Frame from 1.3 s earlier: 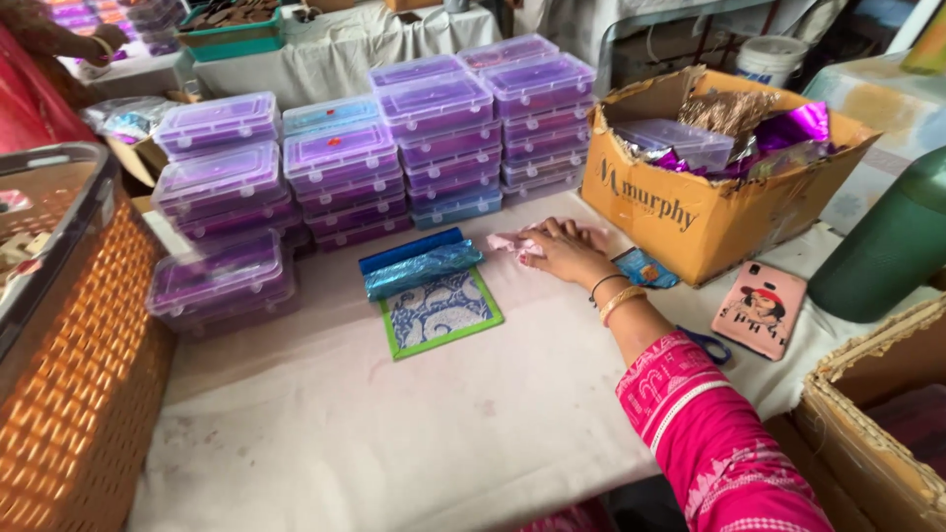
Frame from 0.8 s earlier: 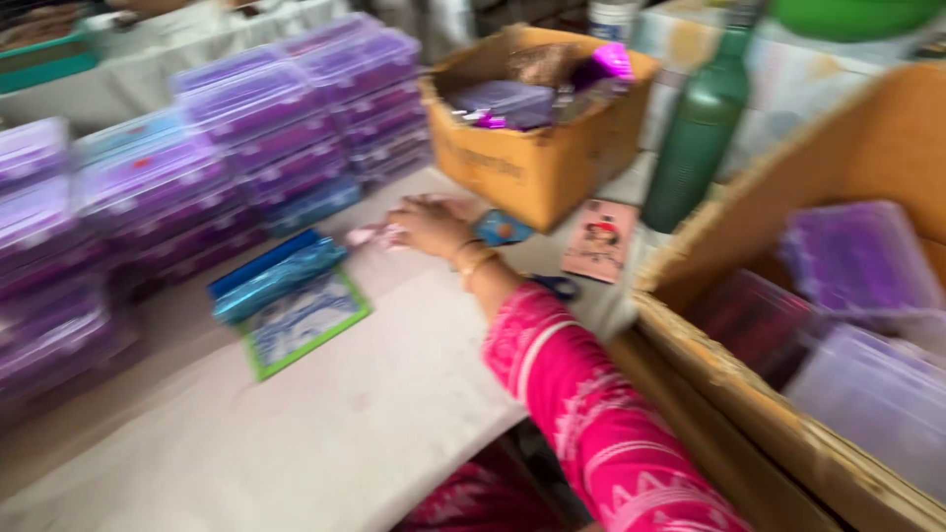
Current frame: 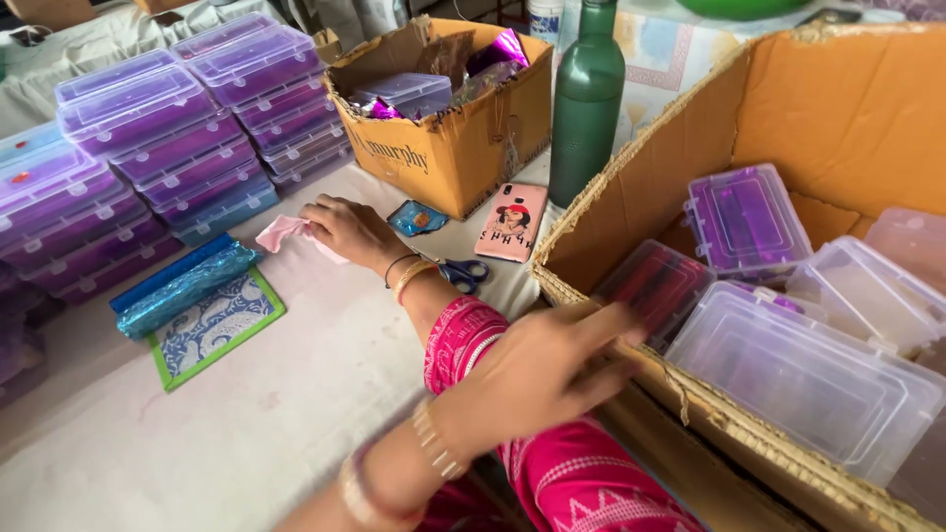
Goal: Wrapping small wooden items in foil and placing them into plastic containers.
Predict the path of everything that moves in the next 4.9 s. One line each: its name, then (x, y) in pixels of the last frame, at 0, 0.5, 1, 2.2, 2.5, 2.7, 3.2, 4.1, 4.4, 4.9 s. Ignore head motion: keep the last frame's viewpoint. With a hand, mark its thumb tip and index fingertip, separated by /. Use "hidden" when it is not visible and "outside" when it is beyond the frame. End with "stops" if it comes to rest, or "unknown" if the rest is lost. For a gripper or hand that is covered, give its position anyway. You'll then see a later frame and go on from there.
pink cloth: (296, 235) (326, 215) (349, 215) (178, 276) (214, 250) (220, 255) (254, 237) (286, 243) (201, 231) (199, 214)
clear plastic hinged container: (801, 378) (792, 370) (587, 299) (208, 314) (199, 303) (197, 311) (172, 248) (144, 293) (196, 300) (209, 301)
left hand: (621, 382)/(628, 344) (800, 383)/(764, 311) (519, 241)/(499, 194) (158, 287)/(159, 285) (134, 286)/(136, 286) (120, 289)/(122, 290) (235, 299)/(116, 255) (47, 312)/(101, 295) (105, 301)/(151, 301) (124, 294)/(164, 307)
right hand: (306, 227)/(305, 215) (336, 212)/(332, 200) (355, 203)/(355, 187) (198, 295)/(177, 265) (205, 274)/(214, 250) (202, 281)/(205, 256) (236, 206)/(235, 204) (266, 182)/(281, 204) (180, 228)/(203, 199) (214, 228)/(186, 217)

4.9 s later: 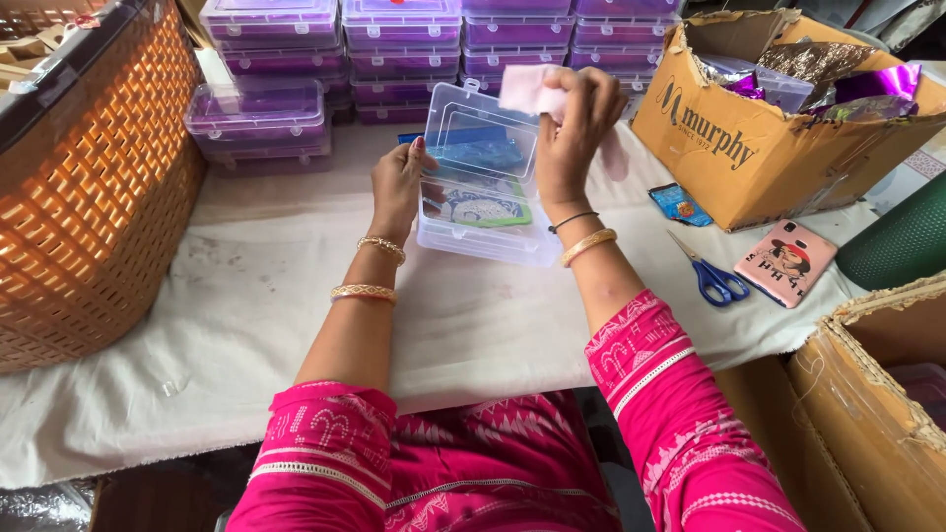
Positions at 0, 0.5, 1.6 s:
pink cloth: (538, 95) (496, 123) (468, 215)
clear plastic hinged container: (480, 177) (483, 186) (445, 140)
left hand: (420, 136)/(434, 164) (431, 144)/(435, 158) (376, 124)/(385, 134)
right hand: (535, 114)/(532, 92) (507, 142)/(505, 116) (476, 210)/(473, 198)

